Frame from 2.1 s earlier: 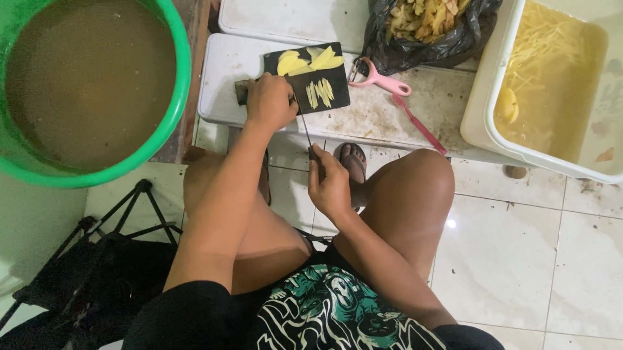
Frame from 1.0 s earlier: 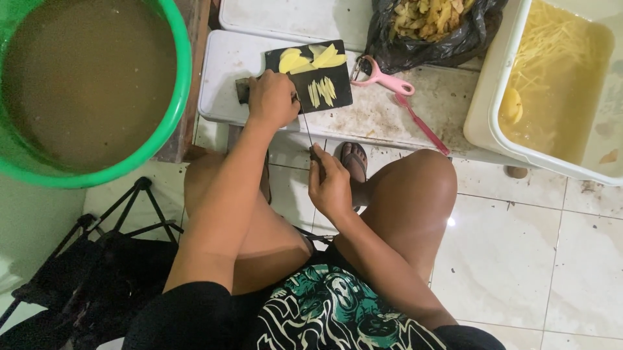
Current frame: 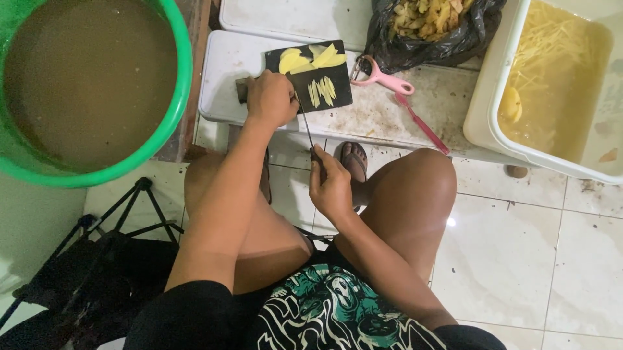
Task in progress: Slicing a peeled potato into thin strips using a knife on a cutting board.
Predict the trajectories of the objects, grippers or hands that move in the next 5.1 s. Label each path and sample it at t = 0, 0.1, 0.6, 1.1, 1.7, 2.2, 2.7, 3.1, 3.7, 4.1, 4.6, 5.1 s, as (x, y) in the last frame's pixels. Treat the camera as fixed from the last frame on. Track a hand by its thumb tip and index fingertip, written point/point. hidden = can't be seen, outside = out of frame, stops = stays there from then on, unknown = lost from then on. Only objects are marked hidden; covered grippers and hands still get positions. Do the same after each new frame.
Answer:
dark-handled kitchen knife: (310, 134) (309, 134) (310, 134) (308, 134) (313, 134) (306, 130) (306, 131) (306, 131) (307, 132) (317, 134) (324, 131) (335, 131)
left hand: (294, 99)/(289, 108) (294, 100)/(289, 107) (295, 101)/(291, 102) (294, 100)/(290, 99) (292, 98)/(291, 102) (279, 93)/(280, 93) (277, 96)/(279, 94) (282, 93)/(282, 92) (287, 95)/(286, 93) (289, 95)/(285, 92) (286, 80)/(292, 80) (325, 105)/(321, 93)
right hand: (317, 164)/(316, 148) (317, 165)/(316, 149) (316, 162)/(316, 147) (316, 163)/(316, 147) (319, 163)/(320, 147) (316, 164)/(315, 148) (315, 164)/(315, 147) (315, 164)/(314, 146) (315, 164)/(315, 149) (324, 163)/(324, 148) (329, 159)/(329, 144) (337, 160)/(335, 143)

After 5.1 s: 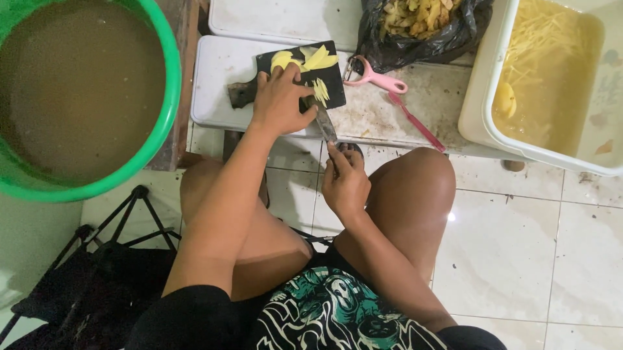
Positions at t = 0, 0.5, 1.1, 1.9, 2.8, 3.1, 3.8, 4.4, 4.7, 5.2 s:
dark-handled kitchen knife: (329, 133) (324, 132) (342, 121) (340, 121) (304, 138) stops
left hand: (317, 108)/(313, 96) (298, 77)/(296, 71) (313, 70)/(307, 61) (298, 55)/(302, 59) (286, 114)/(280, 104) (282, 109)/(283, 104) (282, 107)/(276, 111) stops
right hand: (332, 163)/(329, 146) (330, 160)/(331, 142) (346, 150)/(348, 135) (344, 149)/(348, 134) (317, 166)/(315, 152) (317, 164)/(315, 148) (312, 162)/(311, 144) stops

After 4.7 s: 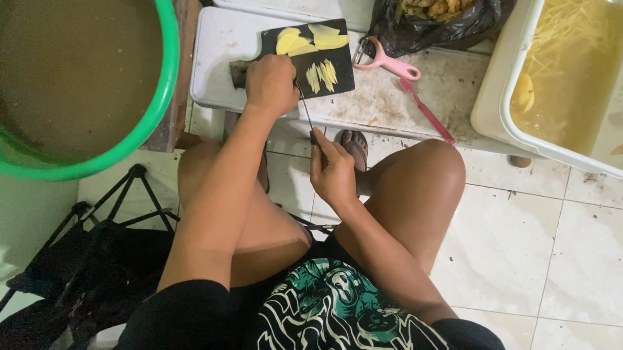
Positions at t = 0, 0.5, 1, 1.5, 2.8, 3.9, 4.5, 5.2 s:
left hand: (293, 88)/(284, 92) (291, 88)/(284, 92) (286, 90)/(281, 95) (289, 89)/(282, 92) (288, 88)/(283, 95) (288, 87)/(280, 93) (278, 84)/(281, 91) (278, 84)/(278, 91)

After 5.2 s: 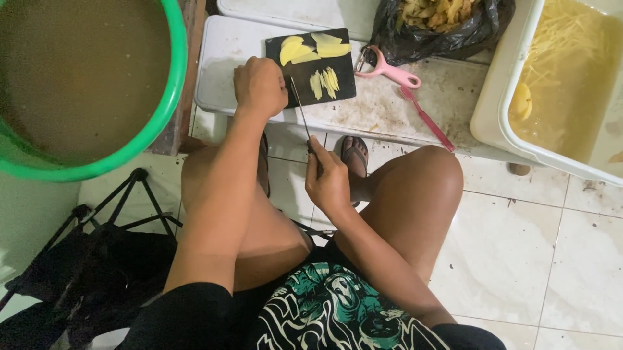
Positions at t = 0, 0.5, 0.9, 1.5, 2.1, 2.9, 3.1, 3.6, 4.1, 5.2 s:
dark-handled kitchen knife: (306, 124) (310, 124) (307, 127) (335, 122) (332, 114) (336, 109) (336, 110) (314, 122) (312, 121) (310, 125)
left hand: (281, 90)/(280, 97) (289, 89)/(284, 90) (269, 75)/(270, 85) (324, 95)/(320, 83) (307, 53)/(308, 48) (281, 65)/(283, 47) (284, 62)/(287, 58) (293, 85)/(290, 82) (291, 87)/(282, 89) (291, 91)/(285, 98)
right hand: (313, 157)/(313, 137) (319, 157)/(320, 138) (316, 158)/(316, 138) (337, 153)/(335, 134) (335, 151)/(336, 132) (338, 146)/(343, 124) (337, 146)/(342, 125) (325, 151)/(324, 133) (321, 152)/(320, 135) (317, 152)/(317, 135)

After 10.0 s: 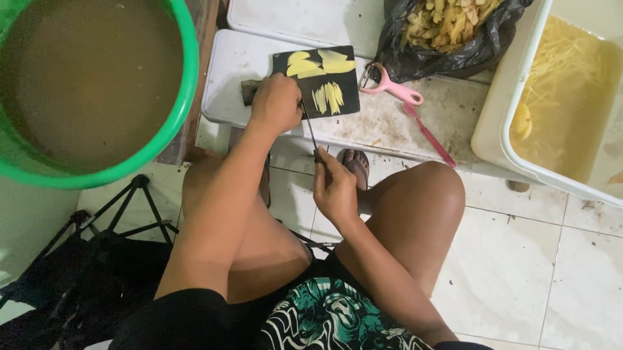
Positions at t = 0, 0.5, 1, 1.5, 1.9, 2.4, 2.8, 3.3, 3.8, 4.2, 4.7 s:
left hand: (296, 107)/(287, 113) (296, 105)/(289, 115) (294, 108)/(285, 115) (296, 107)/(288, 116) (289, 101)/(286, 113) (290, 99)/(284, 112) (291, 101)/(285, 111) (285, 102)/(284, 113) stops

